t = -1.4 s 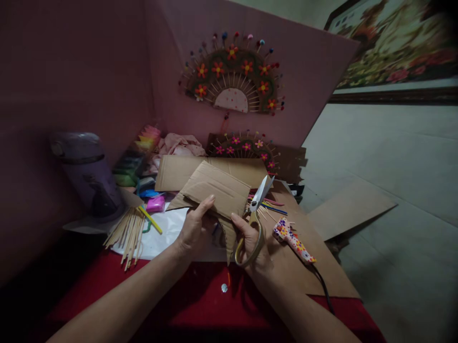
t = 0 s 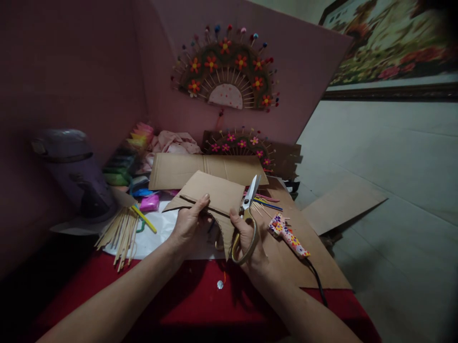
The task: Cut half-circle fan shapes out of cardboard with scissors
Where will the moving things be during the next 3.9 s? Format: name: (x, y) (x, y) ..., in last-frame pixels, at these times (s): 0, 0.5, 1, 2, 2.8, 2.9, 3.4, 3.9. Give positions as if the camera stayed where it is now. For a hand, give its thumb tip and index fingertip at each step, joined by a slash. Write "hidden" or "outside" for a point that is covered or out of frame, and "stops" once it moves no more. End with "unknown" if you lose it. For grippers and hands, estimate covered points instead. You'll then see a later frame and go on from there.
right hand: (233, 206)/(229, 201) (228, 211)/(231, 204) (233, 210)/(231, 204) (236, 207)/(238, 197) (233, 207)/(235, 200) stops

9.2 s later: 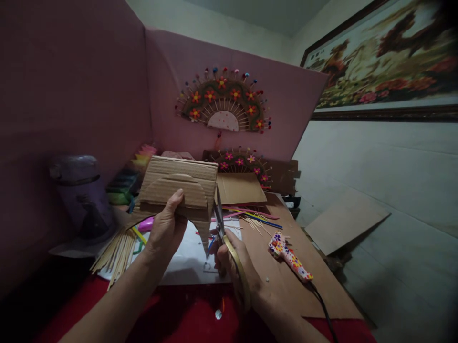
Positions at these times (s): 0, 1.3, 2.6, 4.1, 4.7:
brown corrugated cardboard piece with half-circle template: (178, 189) (179, 189) (185, 194) (191, 197) (192, 198)
left hand: (183, 191)/(183, 186) (183, 192)/(184, 188) (189, 198)/(188, 192) (198, 203)/(197, 200) (199, 206)/(199, 205)

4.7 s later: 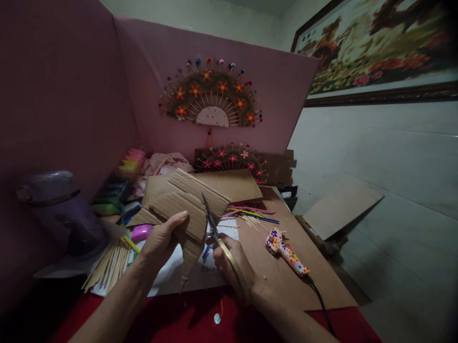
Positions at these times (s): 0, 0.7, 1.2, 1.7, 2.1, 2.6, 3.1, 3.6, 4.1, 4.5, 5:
brown corrugated cardboard piece with half-circle template: (181, 207) (180, 208) (181, 210) (178, 210) (178, 209) (177, 210) (177, 211) (174, 209) (176, 213) stops
left hand: (189, 214)/(189, 212) (185, 216)/(184, 214) (187, 219)/(183, 218) (184, 219)/(182, 216) (182, 218)/(181, 217) (184, 221)/(181, 220) (184, 224)/(182, 223) (179, 222)/(177, 220) (182, 225)/(180, 226) (184, 228)/(181, 228) (184, 229)/(180, 230)
right hand: (212, 250)/(209, 250) (218, 250)/(214, 257) (211, 249)/(206, 249) (215, 250)/(205, 247) (223, 246)/(203, 247) (218, 251)/(205, 247) (213, 254)/(206, 256) (223, 250)/(202, 253) (220, 247)/(209, 243) (220, 249)/(212, 251) (211, 250)/(211, 255)

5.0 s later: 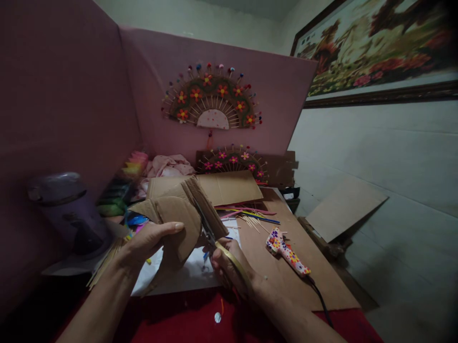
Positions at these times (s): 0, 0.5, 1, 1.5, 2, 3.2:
brown corrugated cardboard piece with half-circle template: (177, 214) (175, 214) (177, 217) (176, 219) hidden (170, 226)
right hand: (212, 248)/(212, 254) (210, 251)/(203, 253) (219, 246)/(212, 247) (215, 249)/(214, 252) (219, 247)/(210, 240) (226, 246)/(208, 238)

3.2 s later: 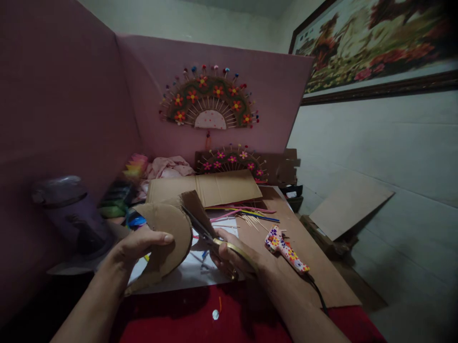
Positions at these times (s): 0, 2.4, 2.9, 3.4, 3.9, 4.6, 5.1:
brown corrugated cardboard piece with half-circle template: (168, 226) (213, 215) (220, 209) (190, 201) (171, 201) (173, 199) (171, 194)
left hand: (172, 242)/(168, 243) (214, 241)/(217, 233) (225, 219)/(219, 211) (197, 205)/(189, 198) (176, 205)/(171, 199) (176, 205)/(171, 198) (175, 203)/(168, 194)

